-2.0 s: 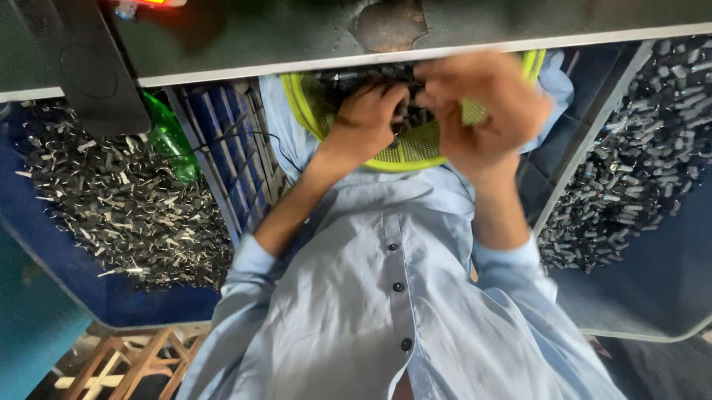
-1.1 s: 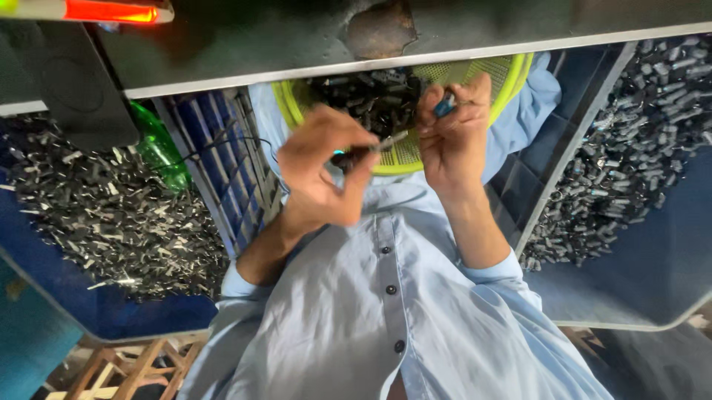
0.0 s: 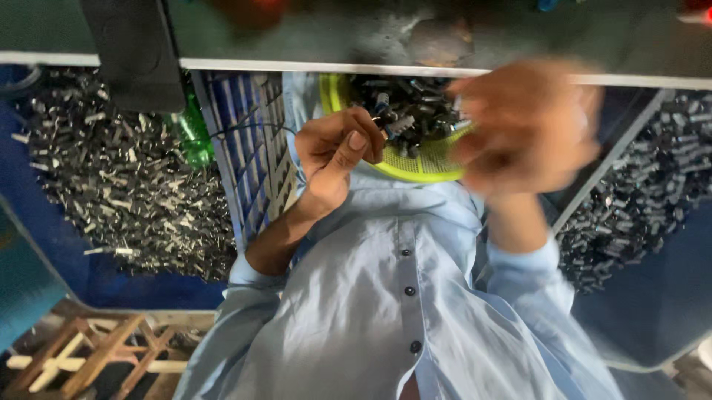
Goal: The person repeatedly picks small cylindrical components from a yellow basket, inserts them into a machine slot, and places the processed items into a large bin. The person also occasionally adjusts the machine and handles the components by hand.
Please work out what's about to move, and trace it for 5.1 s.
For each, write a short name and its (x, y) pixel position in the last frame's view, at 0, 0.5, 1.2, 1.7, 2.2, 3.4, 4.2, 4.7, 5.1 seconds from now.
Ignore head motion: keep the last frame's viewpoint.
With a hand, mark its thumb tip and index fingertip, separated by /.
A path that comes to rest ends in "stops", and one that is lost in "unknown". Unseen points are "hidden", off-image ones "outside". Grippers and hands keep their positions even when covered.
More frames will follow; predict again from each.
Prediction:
small grey and blue cylindrical component: (399, 124) (433, 137) (484, 96) hidden hidden hidden hidden hidden hidden
small grey and blue cylindrical component: hidden hidden hidden hidden hidden hidden hidden (419, 125) (455, 104)
left hand: (356, 139)/(364, 158) (409, 146)/(407, 130) (382, 149)/(372, 143) (378, 163)/(350, 178) (370, 170)/(341, 179) (353, 155)/(363, 160) (361, 157)/(351, 162) (395, 139)/(391, 122) (182, 273)/(220, 247)
right hand: (462, 113)/(494, 81) (441, 139)/(458, 125) (496, 92)/(514, 92) unknown

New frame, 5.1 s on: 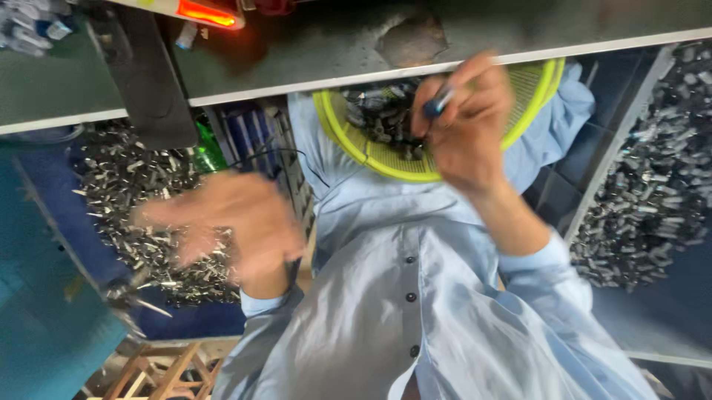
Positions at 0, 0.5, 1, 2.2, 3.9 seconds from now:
left hand: (188, 285)/(214, 255) (414, 114)/(415, 75) (400, 102)/(411, 95) (436, 164)/(436, 150) (360, 131)/(354, 113)

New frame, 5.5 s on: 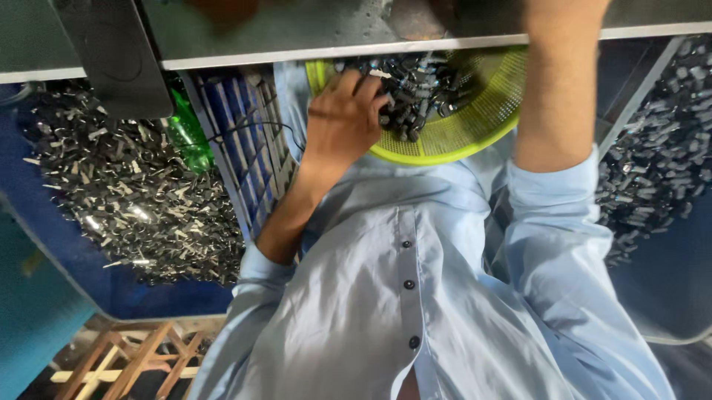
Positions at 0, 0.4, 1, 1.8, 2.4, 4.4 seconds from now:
small grey and blue cylindrical component: hidden hidden (438, 110) (469, 63) hidden hidden
left hand: (377, 98)/(370, 87) (379, 96)/(384, 75) (411, 128)/(411, 114) (378, 113)/(376, 103) (331, 116)/(350, 121) (436, 81)/(426, 54)

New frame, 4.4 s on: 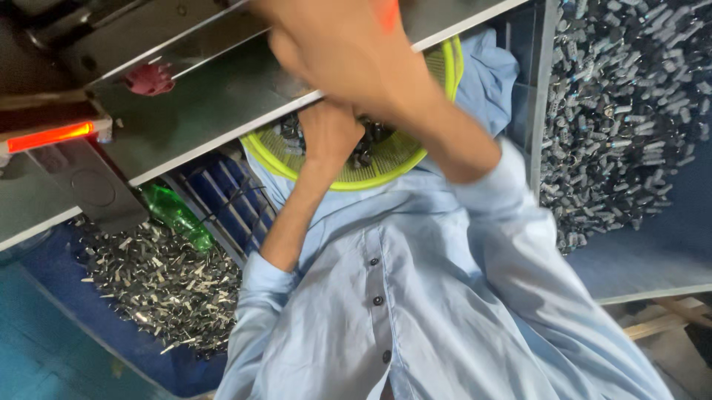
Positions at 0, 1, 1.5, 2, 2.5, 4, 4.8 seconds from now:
small grey and blue cylindrical component: hidden (350, 140) (338, 79) hidden hidden hidden hidden
left hand: (361, 109)/(343, 92) (327, 163)/(329, 149) (302, 168)/(292, 160) (290, 187)/(295, 185) (305, 161)/(290, 152) (346, 141)/(347, 133) (334, 154)/(322, 141)

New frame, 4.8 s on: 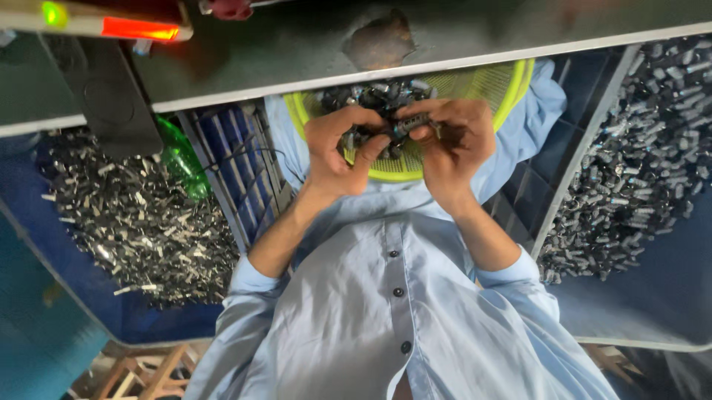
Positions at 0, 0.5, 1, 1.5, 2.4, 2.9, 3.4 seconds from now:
small grey and blue cylindrical component: (413, 122) (430, 109) hidden hidden hidden hidden hidden
left hand: (386, 139)/(380, 122) (384, 158)/(381, 147) (358, 155)/(362, 154) (365, 158)/(360, 156) (174, 257)/(209, 248) (360, 136)/(362, 131) (395, 100)/(397, 85)
right hand: (420, 125)/(442, 112) (427, 116)/(444, 102) outside (447, 4)/outside (414, 78)/(428, 78) unknown

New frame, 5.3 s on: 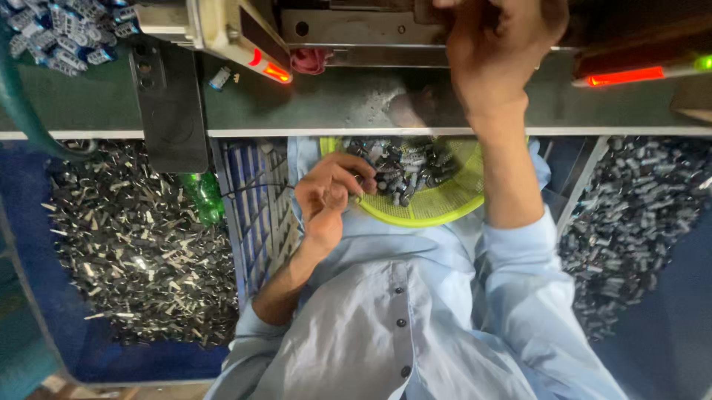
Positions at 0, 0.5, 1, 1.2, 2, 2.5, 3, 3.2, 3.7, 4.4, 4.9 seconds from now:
small grey and blue cylindrical component: hidden hidden (418, 174) (393, 180) hidden hidden hidden hidden hidden hidden hidden
small grey and blue cylindrical component: hidden hidden hidden hidden hidden hidden (424, 183) (427, 179) (435, 156) hidden hidden
black cap with metal strip: hidden hidden hidden hidden hidden hidden (405, 195) (375, 189) (281, 168) (314, 119) hidden
left hand: (346, 188)/(354, 183) (371, 189)/(367, 185) (391, 187)/(389, 176) (367, 194)/(376, 189) (349, 184)/(363, 177) (390, 171)/(399, 150) (401, 191)/(412, 183) (395, 206)/(410, 188) (299, 145)/(291, 151) (347, 103)/(316, 134) (371, 188)/(378, 186)
right hand: outside/(465, 3) (398, 161)/(409, 144) (413, 176)/(435, 163) (392, 180)/(408, 165) (483, 54)/(509, 39) (448, 166)/(444, 154) (429, 184)/(441, 173) (426, 186)/(439, 178) (424, 161)/(451, 140) (493, 50)/(506, 22) (377, 182)/(376, 170)

